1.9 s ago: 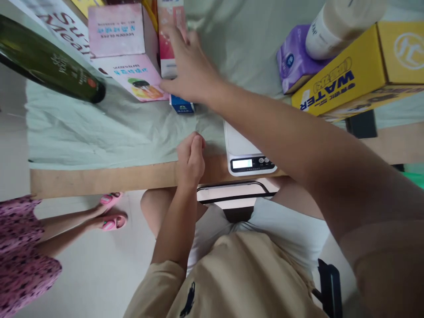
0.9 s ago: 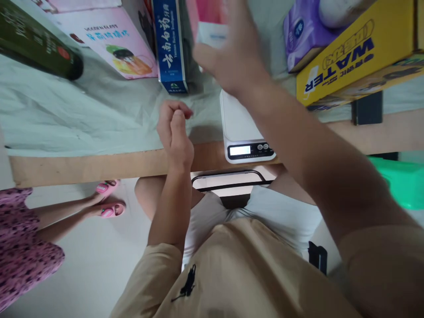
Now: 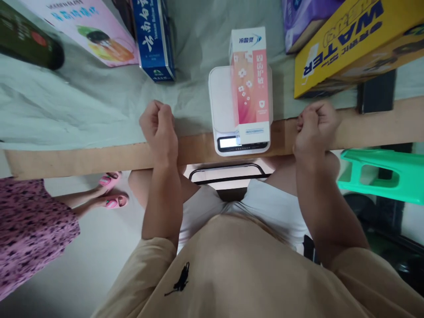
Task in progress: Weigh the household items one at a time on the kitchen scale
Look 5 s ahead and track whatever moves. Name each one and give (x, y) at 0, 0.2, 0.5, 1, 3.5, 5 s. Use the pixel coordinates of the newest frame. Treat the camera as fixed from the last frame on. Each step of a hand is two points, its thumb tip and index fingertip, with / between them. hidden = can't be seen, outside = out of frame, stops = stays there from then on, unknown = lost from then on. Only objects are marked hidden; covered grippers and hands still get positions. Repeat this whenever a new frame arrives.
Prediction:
blue toothpaste box: (152, 31) (152, 31) (152, 31) (152, 31) (152, 31) outside
left hand: (168, 94)/(170, 119) (176, 104)/(172, 126) (181, 102)/(174, 126) (182, 106)/(174, 126) (157, 111)/(178, 75) (123, 44)/(139, 41)
right hand: (310, 108)/(305, 115) (309, 110)/(305, 116) (308, 111)/(306, 116) (307, 111)/(304, 116) (354, 117)/(308, 86) outside/(131, 37)

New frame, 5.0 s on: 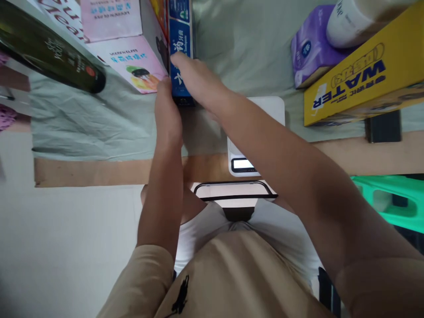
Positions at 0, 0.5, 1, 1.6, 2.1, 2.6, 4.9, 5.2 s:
blue toothpaste box: (181, 46) (190, 51) (278, 113) (267, 118) (267, 118) (267, 118) hidden hidden
left hand: (161, 81)/(173, 79) (196, 92)/(195, 81) (291, 240)/(272, 160) (212, 128)/(204, 149) (216, 130)/(206, 150) (217, 129)/(207, 149) (216, 135)/(209, 149) (217, 134)/(209, 151)
right hand: (167, 47)/(169, 77) (180, 47)/(182, 80) (286, 165)/(272, 135) (325, 134)/(314, 142) (318, 135)/(308, 145) (317, 135)/(306, 146) unknown

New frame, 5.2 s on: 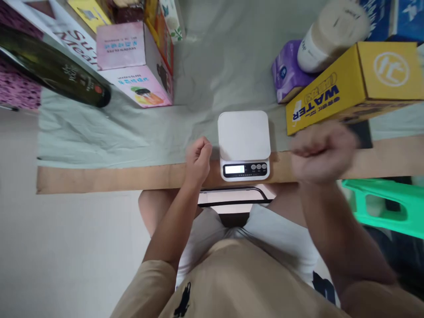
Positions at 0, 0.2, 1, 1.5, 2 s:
pink drinking glass box: (136, 64) (136, 64) (138, 57) (147, 68) (265, 106)
left hand: (209, 142)/(203, 157) (207, 142)/(200, 157) (166, 80)/(107, 55) (165, 94)/(112, 68) (255, 156)/(229, 116)
right hand: (335, 112)/(322, 143) (301, 135)/(294, 155) (293, 133)/(288, 152) (294, 131)/(287, 151) (303, 129)/(296, 141)

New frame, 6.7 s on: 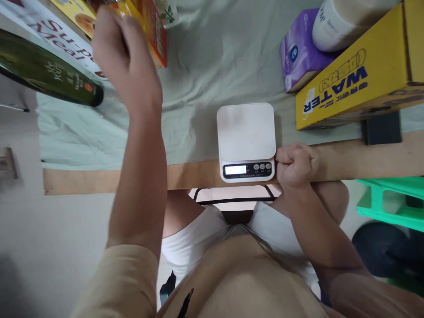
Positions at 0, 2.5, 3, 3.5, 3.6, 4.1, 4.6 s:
brown wrapped snack bar: hidden hidden hidden (175, 4) (195, 35) (174, 26) (250, 135)
yellow soap packet: hidden hidden hidden (203, 14) (213, 49) (197, 56) (197, 56)
right hand: (286, 145)/(296, 165) (279, 146)/(288, 165) (279, 146)/(288, 165) (279, 146)/(287, 165) (279, 146)/(288, 165) (281, 146)/(289, 166) (293, 142)/(299, 162)

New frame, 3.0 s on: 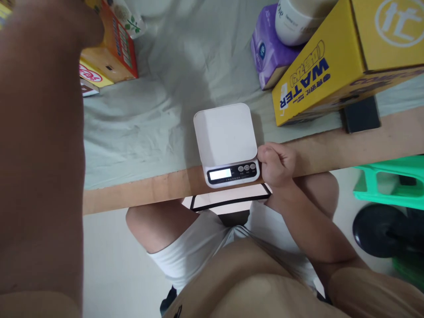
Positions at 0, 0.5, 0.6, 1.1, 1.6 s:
brown wrapped snack bar: hidden (133, 14) (162, 43) (138, 36) (225, 140)
yellow soap packet: hidden (148, 24) (172, 57) (157, 66) (157, 66)
right hand: (259, 147)/(272, 164) (259, 147)/(271, 165) (259, 147)/(272, 165) (260, 147)/(273, 165) (271, 142)/(282, 160)

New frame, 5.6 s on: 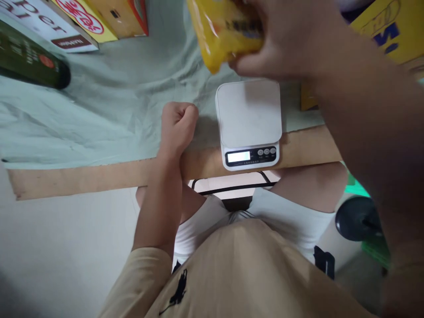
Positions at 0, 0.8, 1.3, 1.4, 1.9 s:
yellow soap packet: (225, 31) (248, 114) stops
left hand: (198, 108)/(179, 123) (209, 107)/(191, 133) (214, 124)/(189, 137) (217, 123)/(190, 138) (218, 122)/(193, 136)
right hand: (230, 62)/(226, 28) (303, 99)/(302, 118) (297, 105)/(303, 123) (297, 103)/(304, 123) (273, 125)/(273, 105)

